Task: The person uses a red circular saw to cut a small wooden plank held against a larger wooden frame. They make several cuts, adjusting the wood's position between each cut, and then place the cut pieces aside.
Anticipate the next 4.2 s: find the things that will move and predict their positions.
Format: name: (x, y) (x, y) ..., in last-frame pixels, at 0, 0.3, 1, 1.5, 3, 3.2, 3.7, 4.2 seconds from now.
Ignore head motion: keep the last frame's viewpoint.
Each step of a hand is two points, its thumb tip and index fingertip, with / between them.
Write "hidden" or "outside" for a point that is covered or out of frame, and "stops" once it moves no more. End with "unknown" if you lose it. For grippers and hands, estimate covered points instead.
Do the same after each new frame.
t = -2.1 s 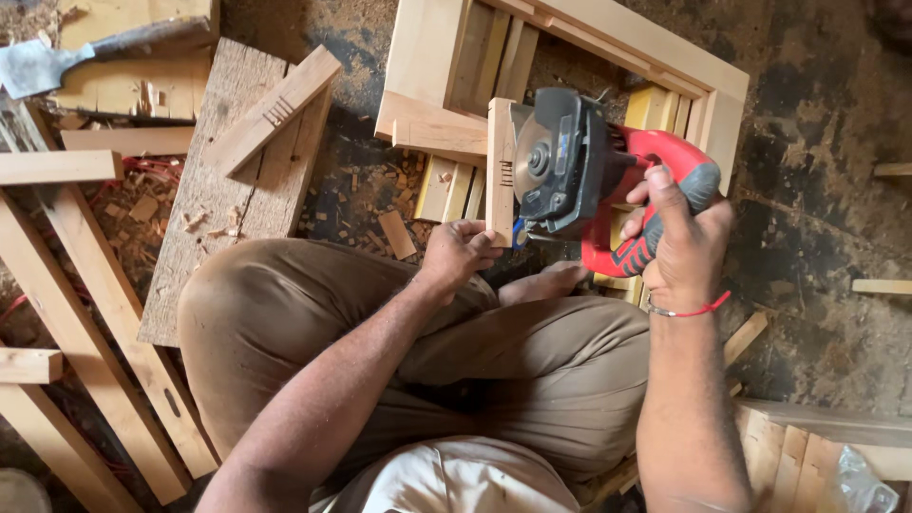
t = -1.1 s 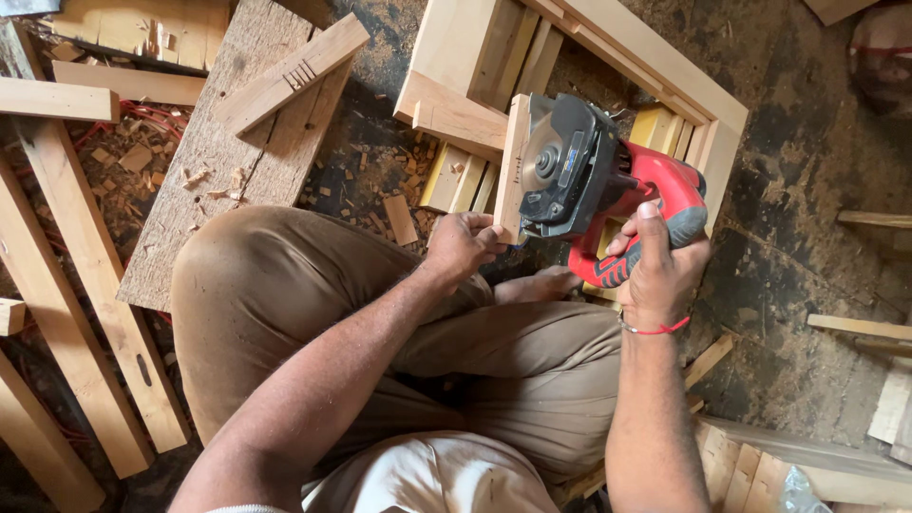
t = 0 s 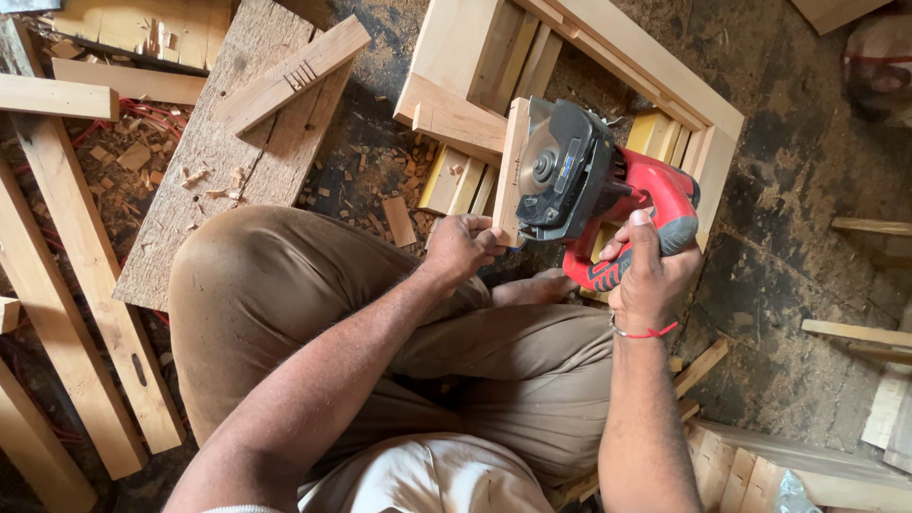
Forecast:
red circular saw: (594, 185) (593, 186) (589, 184) (618, 180) (695, 164) (693, 161) (688, 165) (686, 164)
small notched wooden plank: (510, 171) (512, 171) (510, 171) (508, 172) (486, 375) (507, 326) (486, 112) (464, 107)
left hand: (497, 231)/(496, 227) (497, 232)/(495, 226) (497, 231)/(497, 227) (491, 228)/(488, 223) (511, 339)/(505, 332) (502, 376)/(486, 326) (478, 139)/(486, 91) (460, 129)/(472, 93)
right hand: (640, 214)/(641, 209) (639, 214)/(639, 205) (634, 213)/(636, 209) (678, 217)/(675, 200) (707, 228)/(699, 213) (704, 224)/(693, 217) (708, 233)/(691, 218) (709, 231)/(689, 220)

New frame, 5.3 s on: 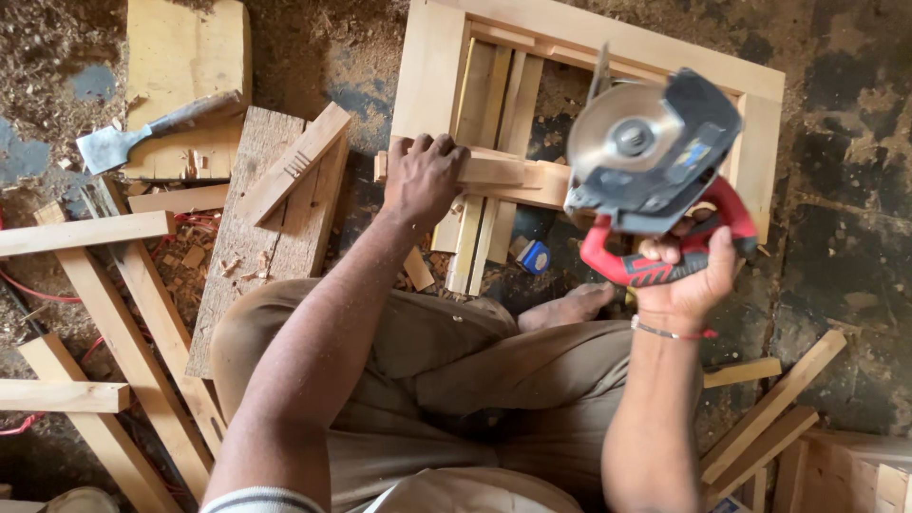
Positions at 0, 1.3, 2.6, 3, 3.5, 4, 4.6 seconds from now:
red circular saw: (660, 171) (588, 228) (578, 202) (577, 168) (676, 151) (704, 153) (714, 153)
small notched wooden plank: (456, 170) (456, 170) (452, 173) (449, 174) (434, 161) (290, 205) (287, 210)
small notched wooden plank: (296, 164) (296, 164) (296, 164) (296, 164) (296, 164) (296, 164) (277, 145)
left hand: (466, 189)/(463, 149) (472, 188)/(466, 155) (466, 185)/(474, 157) (467, 193)/(471, 165) (460, 177)/(449, 141) (320, 185)/(293, 174) (276, 159)/(248, 149)
right hand: (731, 228)/(704, 216) (625, 264)/(632, 251) (619, 231)/(628, 209) (618, 187)/(628, 164) (750, 198)/(715, 191) (741, 211)/(728, 205) (746, 212)/(732, 207)

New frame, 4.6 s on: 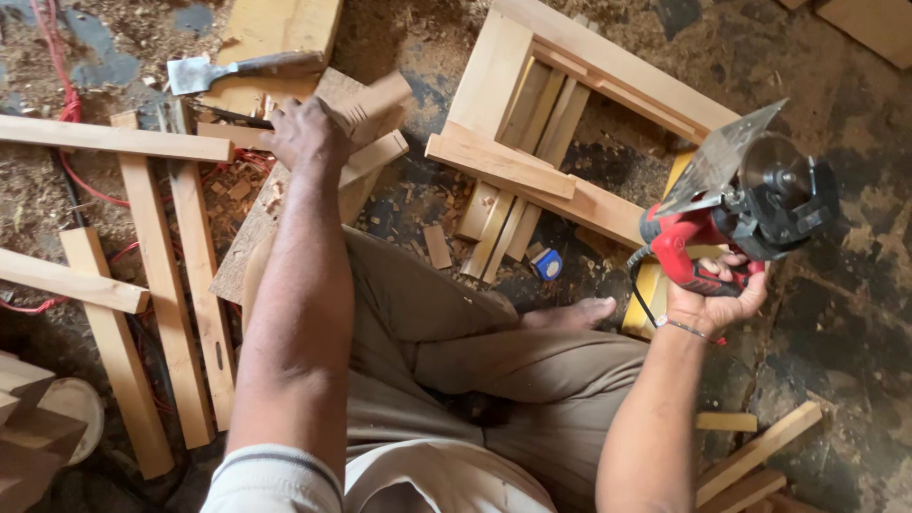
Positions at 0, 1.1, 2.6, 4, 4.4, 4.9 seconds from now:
red circular saw: (741, 202) (736, 203) (581, 209) (577, 209) (576, 210) (602, 205)
small notched wooden plank: (349, 113) (515, 205) stops
left hand: (342, 127)/(319, 113) (499, 262)/(500, 263) (507, 259)/(513, 257) (507, 260)/(511, 259) stops
right hand: (762, 262)/(749, 256) (782, 274)/(759, 258) (625, 222)/(630, 222) (612, 232)/(619, 229) (610, 235)/(616, 230) (658, 238)/(658, 222)

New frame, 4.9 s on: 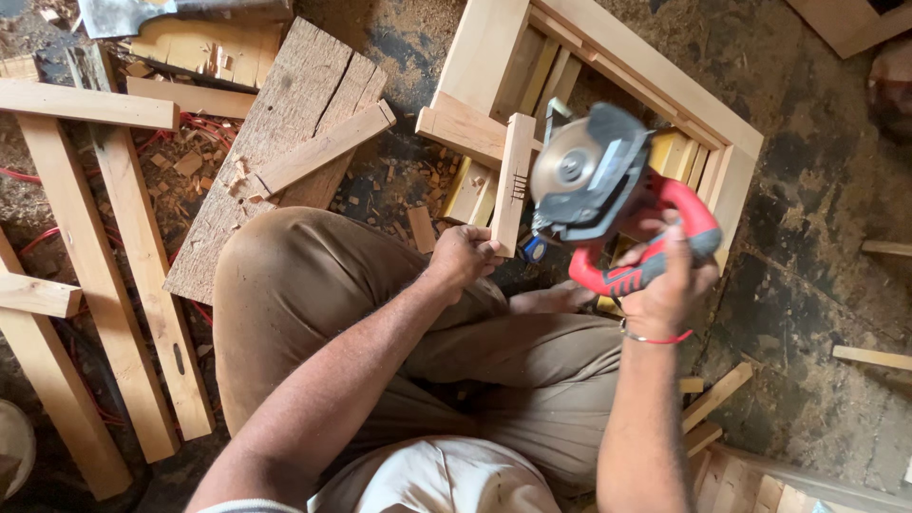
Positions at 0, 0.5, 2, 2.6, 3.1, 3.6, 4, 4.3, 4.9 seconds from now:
red circular saw: (616, 192) (700, 167) (721, 184) (725, 177) (727, 184) (712, 204) (649, 231) (633, 230) (633, 225)
small notched wooden plank: (512, 185) (503, 179) (286, 103) (272, 150) stops
left hand: (496, 242)/(495, 239) (507, 232)/(479, 218) (290, 123)/(282, 89) (419, 136)/(396, 48) (509, 162)/(517, 140) (515, 169)/(524, 136) (518, 169)/(525, 138) (520, 170)/(523, 138) (517, 170)/(518, 142)
right hand: (675, 231)/(671, 213) (728, 228)/(717, 225) (737, 237)/(725, 230) (745, 247)/(735, 230) (748, 252)/(725, 243) (760, 265)/(751, 249) (672, 270)/(690, 244) (658, 272)/(668, 259) (666, 263)/(672, 243)

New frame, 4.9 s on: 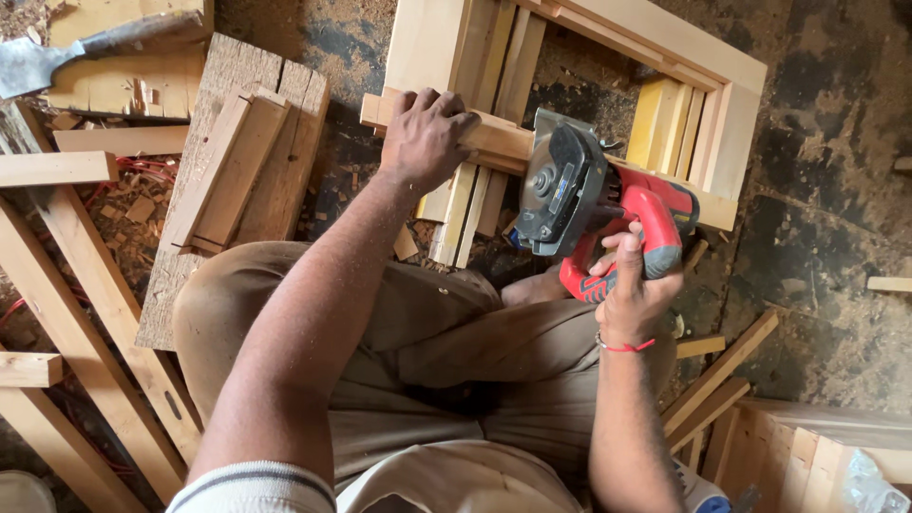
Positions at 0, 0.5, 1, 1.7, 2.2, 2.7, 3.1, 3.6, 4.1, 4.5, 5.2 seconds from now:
red circular saw: (594, 200) (594, 193) (595, 189) (589, 179) (589, 174) (640, 115) (706, 143) (714, 147) (710, 145) (713, 141) (706, 144)
small plain wooden plank: (447, 127) (447, 129) (448, 131) (445, 131) (444, 134) (451, 138) (469, 118) (453, 101) (439, 120) stops
left hand: (474, 153)/(472, 122) (474, 156)/(471, 124) (476, 159)/(472, 124) (475, 158)/(473, 125) (473, 161)/(472, 127) (468, 167)/(475, 134) (474, 132)/(497, 118) (475, 113)/(422, 56) (434, 113)/(402, 138) (472, 158)/(459, 100) (463, 156)/(470, 110)
right hand: (631, 237)/(639, 214) (632, 224)/(637, 213) (633, 220)/(639, 207) (633, 212)/(638, 196) (638, 204)/(639, 188) (716, 146)/(698, 137) (746, 205)/(730, 188) (735, 218)/(719, 206) (735, 213)/(717, 204) (734, 215)/(713, 204) (747, 207)/(726, 187)

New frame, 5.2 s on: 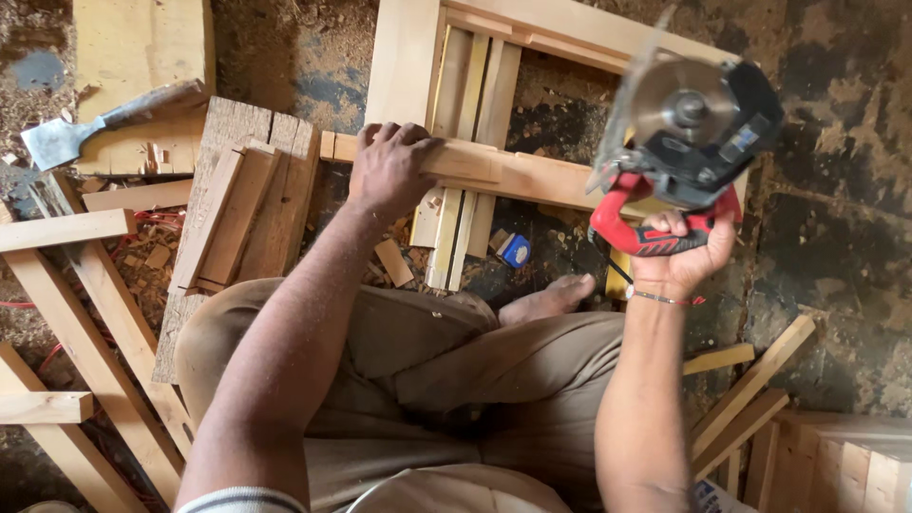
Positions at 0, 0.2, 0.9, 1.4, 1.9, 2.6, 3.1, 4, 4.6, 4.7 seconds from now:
red circular saw: (681, 150) (655, 165) (559, 220) (551, 213) (549, 204) (548, 192) (544, 191) (592, 128) (692, 145) (692, 147)
small plain wooden plank: (412, 157) (415, 155) (417, 159) (416, 159) (413, 159) (412, 161) (414, 162) (405, 163) (400, 163) (399, 171)
left hand: (441, 187)/(443, 143) (437, 179)/(442, 145) (446, 184)/(443, 150) (446, 182)/(442, 150) (444, 184)/(443, 151) (444, 186)/(443, 153) (445, 187)/(442, 153) (437, 192)/(439, 161) (436, 186)/(425, 154) (435, 183)/(426, 155)
right hand: (732, 209)/(708, 191) (728, 220)/(702, 204) (587, 256)/(597, 233) (585, 246)/(593, 227) (582, 237)/(592, 220) (586, 219)/(592, 202) (583, 219)/(589, 201) (650, 158)/(645, 159) (736, 197)/(718, 195) (734, 205)/(717, 192)

